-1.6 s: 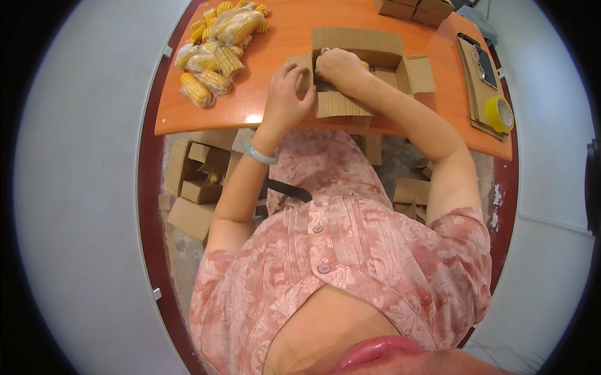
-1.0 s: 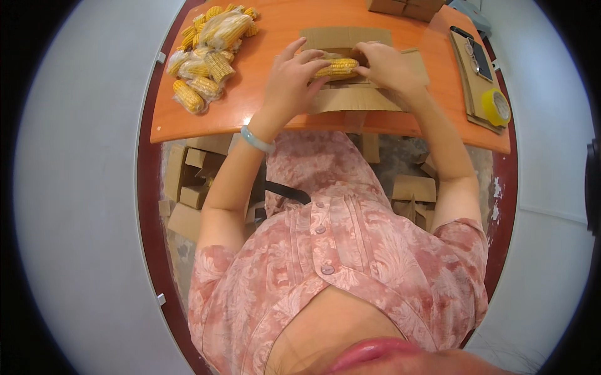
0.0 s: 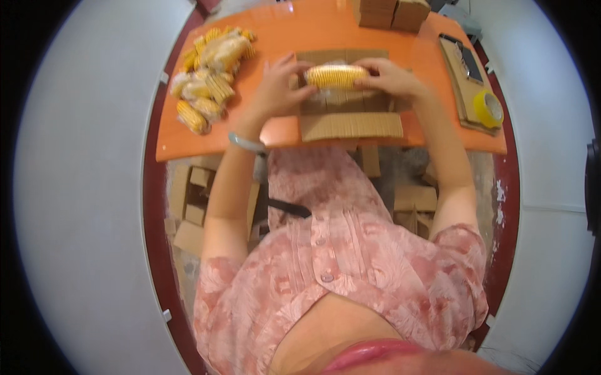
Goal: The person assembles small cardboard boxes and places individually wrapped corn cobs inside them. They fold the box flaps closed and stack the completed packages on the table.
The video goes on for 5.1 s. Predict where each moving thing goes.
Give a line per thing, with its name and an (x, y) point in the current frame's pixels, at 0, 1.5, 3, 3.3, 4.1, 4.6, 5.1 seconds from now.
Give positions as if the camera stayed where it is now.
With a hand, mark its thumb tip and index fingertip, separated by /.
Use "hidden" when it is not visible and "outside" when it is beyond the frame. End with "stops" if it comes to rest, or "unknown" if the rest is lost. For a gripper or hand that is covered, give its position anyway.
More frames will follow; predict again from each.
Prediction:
wrapped yellow corn cob: (336, 77) (329, 93) (337, 92) (336, 97) (332, 94) (331, 96) (334, 99)
left hand: (315, 91)/(312, 71) (306, 93)/(308, 88) (320, 100)/(322, 80) (322, 103)/(321, 86) (317, 92)/(319, 87) (319, 94)/(319, 90) (322, 89)/(323, 84)
right hand: (355, 85)/(348, 75) (334, 109)/(349, 95) (342, 109)/(341, 91) (340, 110)/(335, 88) (326, 102)/(323, 86) (324, 106)/(320, 89) (323, 99)/(324, 89)

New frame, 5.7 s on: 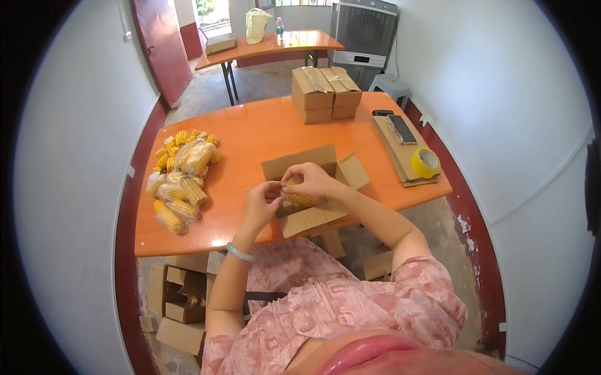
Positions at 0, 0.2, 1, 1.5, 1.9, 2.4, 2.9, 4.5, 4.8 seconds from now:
wrapped yellow corn cob: (300, 197) (298, 196) (300, 189) (300, 193) (300, 196) (297, 194) (291, 188) stops
left hand: (284, 196)/(282, 185) (278, 190)/(277, 185) (269, 190)/(267, 178) (265, 191)/(262, 174) (272, 199)/(277, 189) (280, 202)/(277, 199) (282, 202)/(276, 201) (280, 207)/(275, 207) (282, 205)/(275, 207)
right hand: (286, 191)/(286, 184) (286, 193)/(286, 185) (285, 175)/(288, 170) (276, 191)/(270, 177) (275, 180)/(267, 178) (306, 190)/(311, 179) (307, 186)/(312, 175) (287, 204)/(288, 203) (309, 180)/(314, 178)

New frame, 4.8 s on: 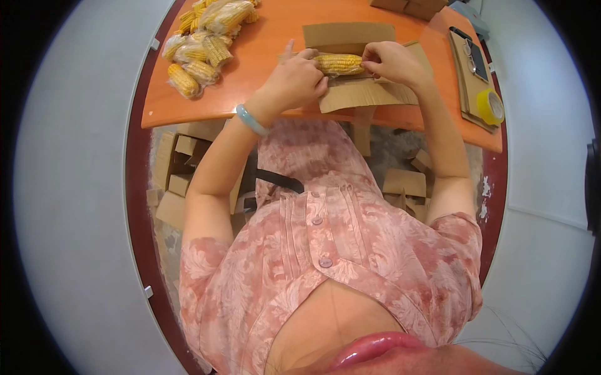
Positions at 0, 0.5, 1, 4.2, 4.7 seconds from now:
wrapped pale yellow corn cob: (231, 17) (231, 17) (233, 15) (230, 11) (257, 35)
left hand: (322, 79)/(313, 81) (255, 34)/(253, 30) (235, 26)/(224, 18) (59, 194)/(60, 131) (257, 46)/(250, 29)

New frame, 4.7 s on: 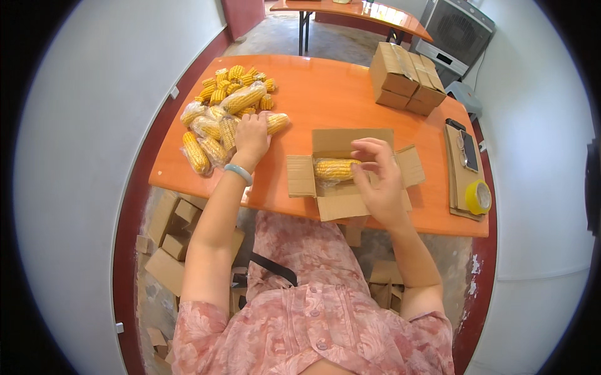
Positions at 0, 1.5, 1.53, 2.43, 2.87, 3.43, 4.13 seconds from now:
wrapped pale yellow corn cob: (269, 124) (353, 172) (351, 175) (368, 169) (324, 188) (344, 185) (348, 185)
left hand: (268, 135)/(264, 117) (331, 167)/(327, 146) (327, 165)/(324, 145) (319, 187)/(322, 176) (308, 178)/(312, 174) (332, 194)/(337, 177) (340, 180)/(339, 177)
right hand: (355, 166)/(355, 145) (364, 172)/(358, 163) (363, 175)/(356, 165) (374, 173)/(372, 158) (331, 183)/(328, 177) (365, 176)/(364, 166) (368, 176)/(366, 168)

